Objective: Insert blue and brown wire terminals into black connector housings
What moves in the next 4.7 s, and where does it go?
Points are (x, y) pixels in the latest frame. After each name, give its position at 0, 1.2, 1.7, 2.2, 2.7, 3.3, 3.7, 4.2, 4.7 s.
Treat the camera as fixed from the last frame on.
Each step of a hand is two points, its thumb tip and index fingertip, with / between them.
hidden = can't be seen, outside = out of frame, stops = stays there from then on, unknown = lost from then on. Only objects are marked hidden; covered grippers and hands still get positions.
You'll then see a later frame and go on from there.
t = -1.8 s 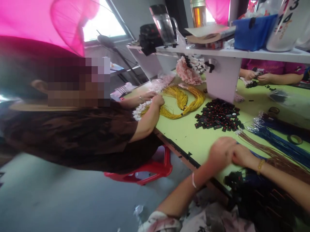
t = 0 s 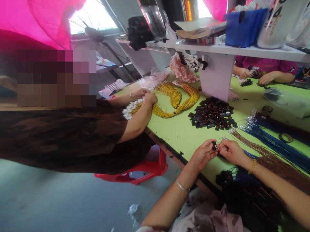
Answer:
black connector housing: (214, 146) (214, 150) (218, 148) (221, 147) (222, 148) (223, 148) (224, 149) (224, 149) (226, 147)
left hand: (214, 144)/(215, 142) (216, 147)/(214, 146) (219, 146)/(218, 145) (222, 146)/(222, 144) (223, 147)/(223, 144) (225, 147)/(223, 145) (226, 147)/(224, 146) (226, 147)/(224, 145) (227, 147)/(226, 142)
right hand: (221, 149)/(223, 153) (232, 142)/(233, 142) (234, 141)/(234, 142) (228, 148)/(231, 152) (228, 150)/(231, 154) (227, 149)/(230, 153) (233, 141)/(233, 145) (235, 138)/(235, 140) (233, 147)/(234, 150)

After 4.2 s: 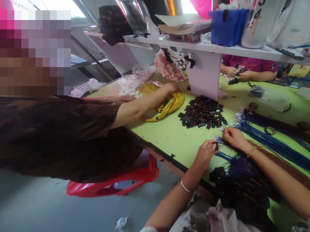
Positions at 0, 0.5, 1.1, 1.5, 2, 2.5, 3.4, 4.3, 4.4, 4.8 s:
black connector housing: hidden hidden hidden hidden hidden hidden (197, 139) (207, 142) stops
left hand: (218, 144)/(216, 143) (218, 144)/(218, 140) (218, 144)/(218, 141) (220, 145)/(220, 141) (247, 168)/(248, 156) (220, 152)/(225, 145) (199, 140)/(200, 134) (207, 143)/(207, 139) stops
right hand: (226, 134)/(226, 137) (224, 144)/(226, 146) (223, 145)/(223, 146) (223, 146)/(223, 148) (224, 137)/(228, 141) (217, 153)/(217, 153) (211, 143)/(212, 146) (213, 144)/(216, 149) (213, 144)/(216, 150) (211, 144)/(213, 149)

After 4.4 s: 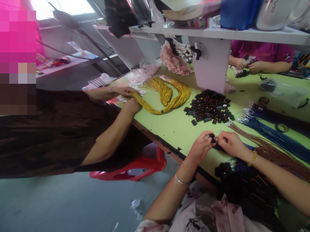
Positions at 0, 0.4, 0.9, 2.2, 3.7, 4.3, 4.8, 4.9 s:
black connector housing: (213, 138) (213, 139) (212, 141) (220, 139) (224, 141) stops
left hand: (214, 139)/(213, 134) (215, 138)/(213, 135) (214, 140)/(213, 137) (221, 139)/(221, 135) (227, 140)/(225, 137) stops
right hand: (219, 139)/(222, 145) (217, 140)/(219, 144) (223, 134)/(225, 139) (230, 136)/(231, 138) (229, 142)/(230, 146) (242, 128)/(242, 130) (233, 137)/(234, 139) (233, 139)/(234, 141)

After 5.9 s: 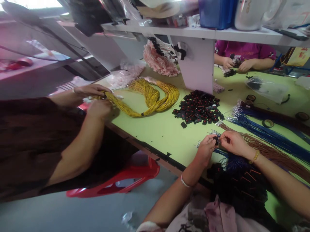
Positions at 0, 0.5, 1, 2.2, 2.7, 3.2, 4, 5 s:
black connector housing: hidden hidden hidden (200, 140) (206, 143) (207, 145) (207, 143) (212, 140)
left hand: (217, 140)/(217, 137) (222, 144)/(223, 139) (240, 176)/(247, 165) (200, 139)/(201, 135) (205, 142)/(206, 138) (208, 143)/(206, 141) (209, 141)/(208, 139) (213, 139)/(213, 137)
right hand: (222, 141)/(223, 143) (224, 133)/(226, 138) (214, 146)/(214, 147) (211, 144)/(212, 147) (213, 146)/(216, 148) (212, 146)/(213, 149) (226, 133)/(227, 133) (219, 137)/(220, 139)

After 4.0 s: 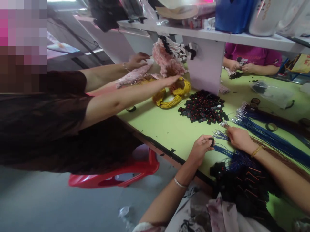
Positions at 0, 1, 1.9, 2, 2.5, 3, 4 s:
black connector housing: (212, 142) (216, 140) (219, 141) stops
left hand: (214, 141)/(212, 139) (218, 139)/(217, 137) (220, 139)/(219, 137) stops
right hand: (230, 134)/(230, 134) (224, 137)/(224, 139) (222, 142)/(222, 144) (223, 142)/(223, 144) (233, 131)/(233, 132) (237, 130)/(237, 132) (226, 138)/(227, 141)

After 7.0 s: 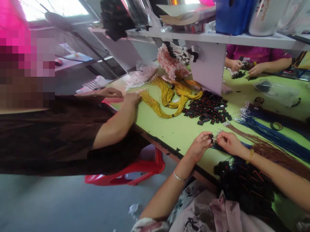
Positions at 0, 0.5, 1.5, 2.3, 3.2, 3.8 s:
black connector housing: (211, 138) (212, 139) (213, 142) (218, 141) stops
left hand: (213, 141)/(211, 134) (214, 143)/(212, 135) (217, 147)/(214, 140) (219, 140)/(218, 137) (219, 140)/(218, 137) (222, 139)/(219, 137)
right hand: (218, 141)/(219, 144) (219, 143)/(222, 146) (223, 137)/(223, 140) (226, 135)/(227, 138) (225, 143)/(227, 146) (225, 142)/(227, 144)

